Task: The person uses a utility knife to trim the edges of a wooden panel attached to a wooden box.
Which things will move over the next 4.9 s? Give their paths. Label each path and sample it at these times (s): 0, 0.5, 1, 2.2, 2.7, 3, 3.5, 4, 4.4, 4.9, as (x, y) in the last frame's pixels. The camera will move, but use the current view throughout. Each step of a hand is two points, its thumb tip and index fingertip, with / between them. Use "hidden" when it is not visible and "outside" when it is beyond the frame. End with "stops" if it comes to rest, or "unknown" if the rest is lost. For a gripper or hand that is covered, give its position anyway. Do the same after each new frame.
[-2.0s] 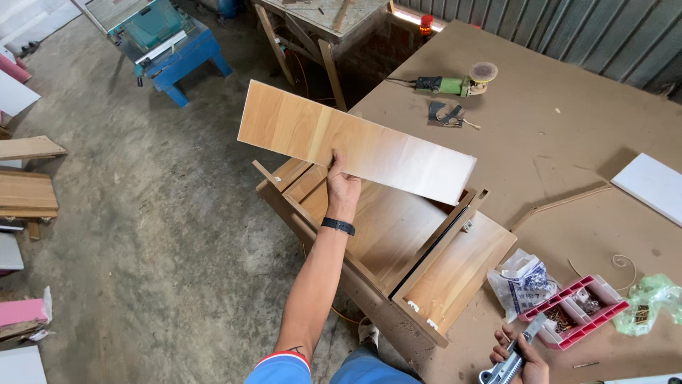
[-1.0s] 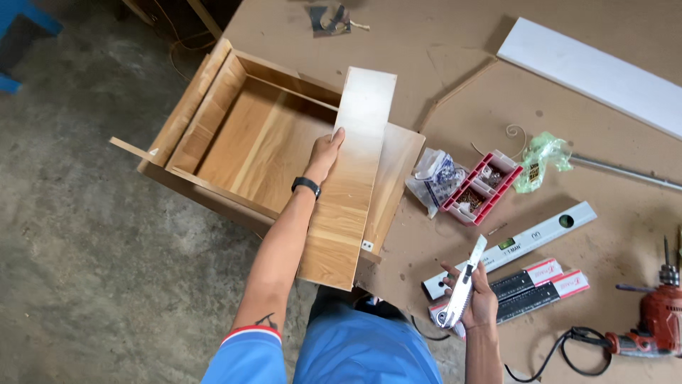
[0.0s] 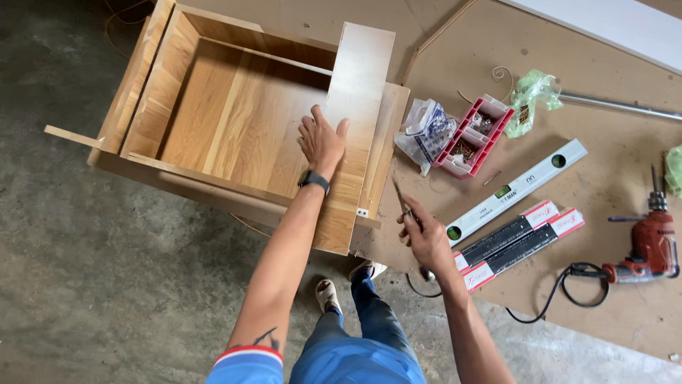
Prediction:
utility knife: (413, 226) (393, 239) (393, 268) (398, 144) (396, 141) (406, 133) (407, 131) (405, 126) (405, 126) (403, 115)
left hand: (346, 122)/(319, 111) (388, 275)/(387, 281) (383, 287)/(384, 303) (332, 133)/(322, 125) (332, 131)/(321, 123) (331, 130)/(321, 121) (316, 158)/(313, 167) (314, 155)/(313, 166) stops
right hand: (408, 218)/(403, 197) (408, 215)/(384, 214) (406, 242)/(384, 247) (389, 146)/(389, 138) (387, 140)/(386, 134) (398, 128)/(392, 133) (403, 119)/(409, 138) (401, 115)/(401, 132) (397, 113)/(402, 132) (388, 108)/(404, 123)

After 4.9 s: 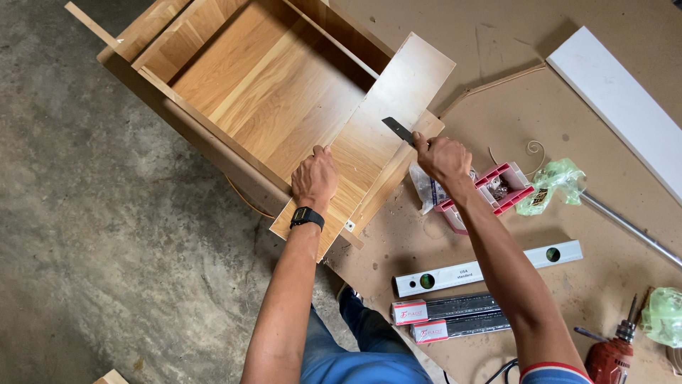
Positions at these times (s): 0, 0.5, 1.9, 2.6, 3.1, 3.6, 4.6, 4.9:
right hand: (416, 138)/(423, 158) (407, 133)/(423, 156) (401, 135)/(419, 158) (398, 144)/(418, 167) (397, 140)/(415, 165) (398, 142)/(416, 165) (399, 138)/(416, 161) (402, 136)/(420, 159)

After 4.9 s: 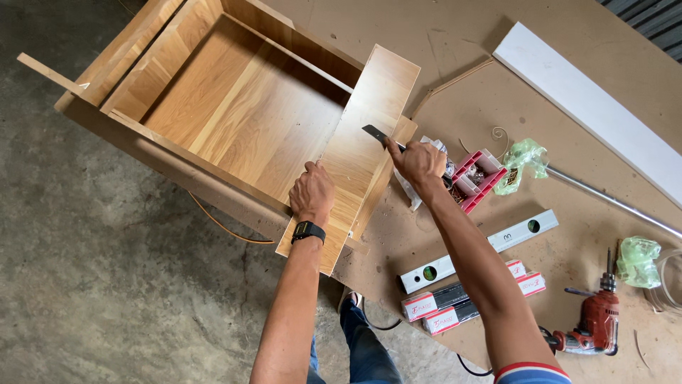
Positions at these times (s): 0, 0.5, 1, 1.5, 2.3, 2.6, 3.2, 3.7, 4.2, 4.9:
utility knife: (406, 154) (408, 157) (408, 161) (409, 158) (412, 159) (410, 160) (411, 161) (410, 162) (412, 162) (405, 197)
left hand: (320, 166)/(316, 177) (319, 166)/(316, 177) (319, 165)/(316, 176) (319, 166)/(316, 177) (319, 165)/(316, 175) (320, 165)/(316, 176) (319, 164)/(316, 176) (319, 164)/(316, 175) (319, 165)/(316, 177) (323, 166)/(311, 158)
right hand: (386, 140)/(404, 160) (388, 146)/(405, 165) (390, 148)/(406, 168) (393, 145)/(406, 167) (394, 145)/(409, 164) (393, 147)/(408, 166) (392, 149)/(407, 169) (394, 150)/(409, 171) (394, 150)/(410, 168) (404, 192)/(396, 175)

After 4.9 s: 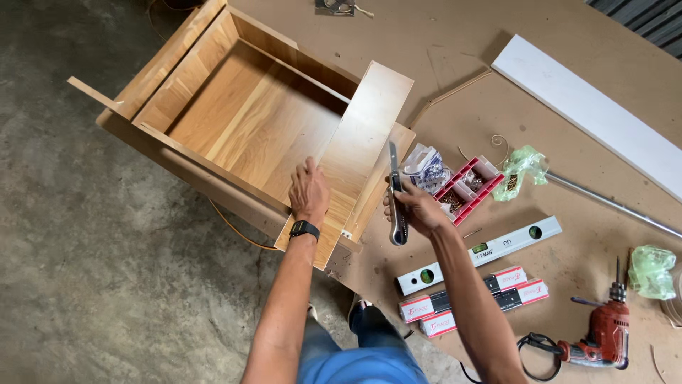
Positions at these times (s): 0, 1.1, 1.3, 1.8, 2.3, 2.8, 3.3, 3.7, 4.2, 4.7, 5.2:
utility knife: (396, 198) (404, 310) (405, 326) (395, 332) (376, 312) (390, 280) (384, 271) (375, 281) (369, 279) (372, 271) (373, 266)
left hand: (320, 170)/(310, 163) (382, 198)/(382, 160) (384, 209)/(377, 159) (378, 201)/(381, 158) (378, 225)/(371, 187) (361, 308)/(361, 312) (366, 301)/(366, 274) (361, 307)/(380, 266) (356, 309)/(376, 259) (360, 297)/(381, 252) (365, 288)/(375, 257)
right hand: (394, 193)/(389, 179) (420, 306)/(407, 295) (420, 326)/(407, 311) (407, 333)/(396, 320) (390, 304)/(381, 295) (413, 269)/(390, 266) (408, 263)/(404, 262) (405, 266)/(397, 276) (388, 266)/(389, 268) (394, 260)/(384, 264) (393, 256)/(389, 258)

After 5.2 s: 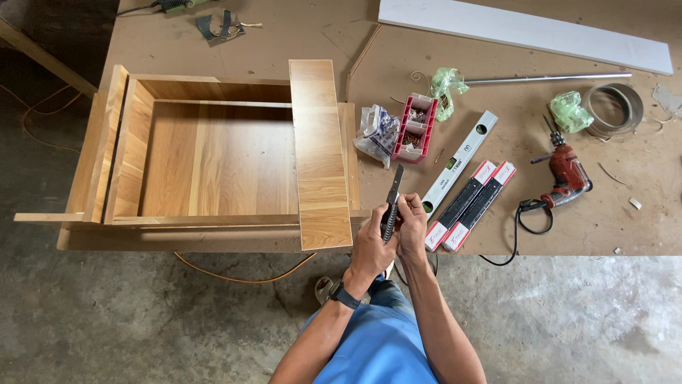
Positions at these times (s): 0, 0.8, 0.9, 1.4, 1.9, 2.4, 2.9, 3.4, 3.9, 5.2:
utility knife: (391, 213) (383, 213) (382, 211) (381, 211) (378, 211) (378, 217) (374, 202) (373, 156) (373, 155) (371, 142)
left hand: (396, 232)/(390, 204) (389, 230)/(386, 206) (386, 231)/(383, 201) (381, 218)/(373, 196) (380, 215)/(377, 198) (378, 224)/(376, 206) (375, 203)/(367, 190) (310, 131)/(292, 122) (308, 120)/(295, 121) (307, 120)/(294, 120)
right hand: (401, 198)/(398, 202) (395, 198)/(387, 198) (388, 197)/(374, 193) (391, 200)/(376, 195) (390, 189)/(390, 185) (394, 193)/(391, 201) (396, 185)/(381, 188) (361, 149)/(356, 137) (360, 157)/(347, 147) (356, 143)/(348, 141)

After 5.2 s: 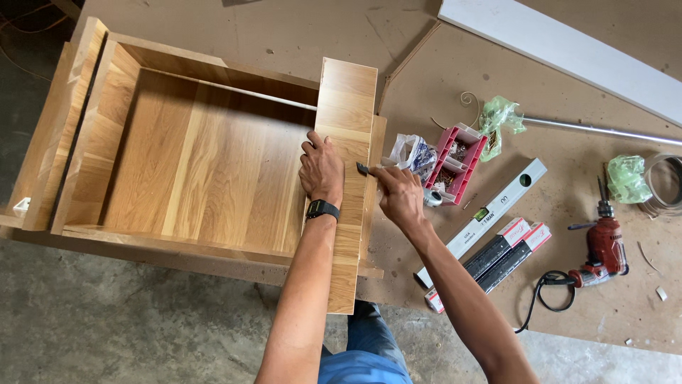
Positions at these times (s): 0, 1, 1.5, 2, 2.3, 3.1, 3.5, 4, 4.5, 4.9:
utility knife: (399, 183) (403, 206) (398, 196) (389, 211) (395, 216) (393, 204) (393, 188) (399, 176) stops
left hand: (327, 140)/(311, 136) (339, 156)/(311, 133) (397, 189)/(389, 179) (400, 190)/(395, 185) (404, 194)/(400, 189) (339, 148)/(308, 136) (340, 144)/(315, 144) (333, 141)/(315, 143) stops
right hand: (381, 179)/(372, 174) (399, 197)/(396, 189) (389, 212)/(401, 183) (392, 217)/(412, 185) (395, 222)/(411, 190) (388, 184)/(381, 168) (377, 184)/(372, 168) (380, 169)/(373, 159) (380, 174)/(373, 168) (384, 167)/(374, 160)

